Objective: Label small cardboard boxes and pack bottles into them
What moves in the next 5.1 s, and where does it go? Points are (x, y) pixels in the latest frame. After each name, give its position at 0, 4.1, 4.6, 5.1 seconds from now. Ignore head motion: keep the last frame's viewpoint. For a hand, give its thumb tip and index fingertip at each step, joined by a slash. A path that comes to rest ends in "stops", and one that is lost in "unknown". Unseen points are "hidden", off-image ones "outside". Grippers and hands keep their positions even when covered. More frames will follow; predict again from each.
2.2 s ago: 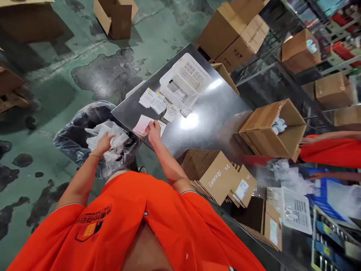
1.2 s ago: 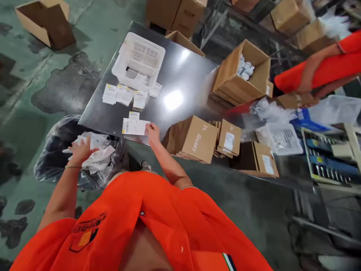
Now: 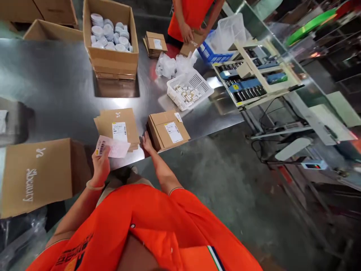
pink-white shipping label strip: (112, 148) (121, 141) (130, 138) (141, 134)
stack of labelled flat boxes: (118, 130) (130, 139) (136, 141) (142, 143)
left hand: (109, 146)/(109, 146) (120, 133)/(116, 137) unknown
right hand: (141, 132)/(141, 132) (134, 126)/(137, 137) (147, 122)/(147, 127) (140, 132)/(141, 133)

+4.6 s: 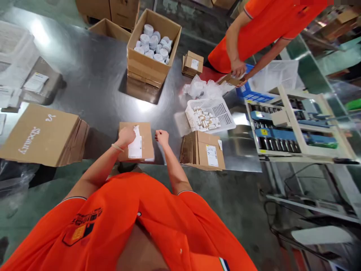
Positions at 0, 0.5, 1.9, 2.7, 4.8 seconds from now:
pink-white shipping label strip: (130, 136) (140, 136) (133, 148) (143, 143) (166, 121)
right hand: (152, 129)/(151, 134) (140, 134)/(142, 136) (143, 134)/(143, 136) (142, 130)/(144, 132) (171, 130)/(170, 135)

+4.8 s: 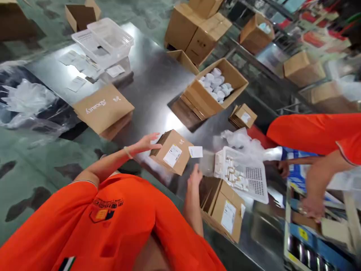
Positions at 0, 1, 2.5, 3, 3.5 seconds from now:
folded bundle of shipping labels: (76, 84) (76, 76) (41, 76) (55, 103) (68, 129)
left hand: (161, 144)/(160, 134) (83, 82)/(82, 84) (57, 88)/(62, 90) unknown
right hand: (198, 161)/(194, 166) (79, 71)/(81, 72) (65, 73)/(72, 83) unknown

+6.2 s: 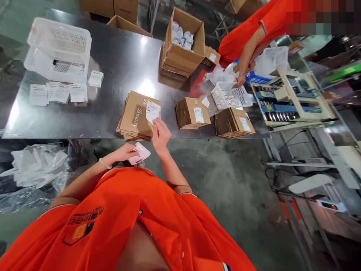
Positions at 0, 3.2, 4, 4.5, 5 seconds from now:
folded bundle of shipping labels: (139, 154) (129, 136) (132, 139) (130, 141) (124, 148)
flat brown cardboard box: (142, 115) hidden (163, 116) stops
white shipping label: (153, 112) hidden (163, 120) stops
left hand: (140, 154)/(135, 157) (132, 134)/(127, 135) (138, 137)/(131, 135) (139, 151)/(136, 150) (117, 141)/(110, 135)

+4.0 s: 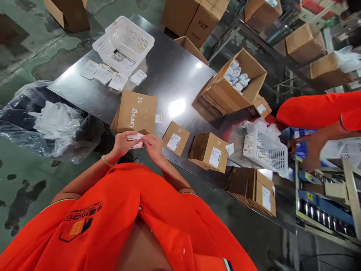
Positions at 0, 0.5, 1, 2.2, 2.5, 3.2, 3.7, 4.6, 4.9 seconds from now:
folded bundle of shipping labels: (135, 141) (134, 141) (126, 145) (126, 155) (127, 148) (124, 153) (127, 141) (119, 149) (120, 146)
flat brown cardboard box: (138, 113) (138, 113) (137, 114) (177, 140) (177, 140) (177, 140) (177, 140) hidden hidden
flat brown cardboard box: hidden hidden hidden (135, 115) (135, 115) (135, 115) (143, 114) (179, 143) (179, 143)
white shipping label: hidden (138, 119) (138, 120) (175, 143) (175, 143) (175, 143) (175, 143) hidden hidden
white shipping label: hidden hidden hidden hidden (126, 140) (135, 121) (145, 120) (177, 147) (177, 147)
left hand: (142, 143)/(137, 136) (136, 155)/(134, 153) (122, 135)/(121, 126) (128, 154)/(125, 144) (131, 149)/(129, 141) (123, 157)/(120, 158) (127, 138)/(127, 128) (120, 146)/(120, 140) (126, 147)/(123, 139)
right hand: (140, 137)/(139, 139) (140, 107)/(141, 104) (146, 111)/(152, 105) (123, 148)/(123, 146) (130, 145)/(128, 147) (139, 111)/(142, 103) (157, 118)/(161, 115) (121, 142)/(122, 142) (120, 142)/(123, 141)

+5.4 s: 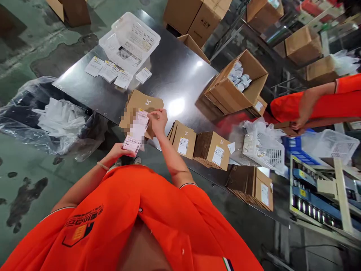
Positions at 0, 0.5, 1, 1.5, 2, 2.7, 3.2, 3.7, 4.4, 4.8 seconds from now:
folded bundle of shipping labels: (133, 144) (118, 149) (138, 147) (134, 146) (130, 150) (138, 143) (132, 146) (137, 144) (131, 150) (137, 147)
flat brown cardboard box: (144, 113) (144, 113) (155, 117) (184, 141) (184, 141) (184, 141) (184, 141) (184, 141) hidden hidden
flat brown cardboard box: hidden hidden hidden (144, 114) (144, 114) (144, 114) (144, 114) (153, 116) (183, 140) (183, 140)
white shipping label: (140, 123) (137, 122) (156, 123) (182, 144) (182, 144) (182, 144) (182, 144) (182, 144) hidden hidden
white shipping label: hidden hidden hidden hidden hidden (142, 122) (142, 121) (154, 123) (181, 143) (181, 143)
left hand: (136, 155)/(134, 149) (119, 146)/(117, 150) (139, 142)/(140, 133) (134, 146)/(130, 136) (136, 151)/(132, 142) (142, 153)/(140, 150) (128, 140)/(126, 133) (139, 138)/(137, 128) (121, 138)/(120, 135) (141, 148)/(138, 141)
right hand: (147, 115)/(147, 116) (134, 117)/(140, 105) (170, 124)/(168, 124) (139, 154)/(141, 151) (130, 143)/(132, 142) (149, 112)/(148, 113) (142, 116)/(146, 108) (167, 123)/(164, 124) (134, 149)/(135, 146) (137, 144)/(140, 145)

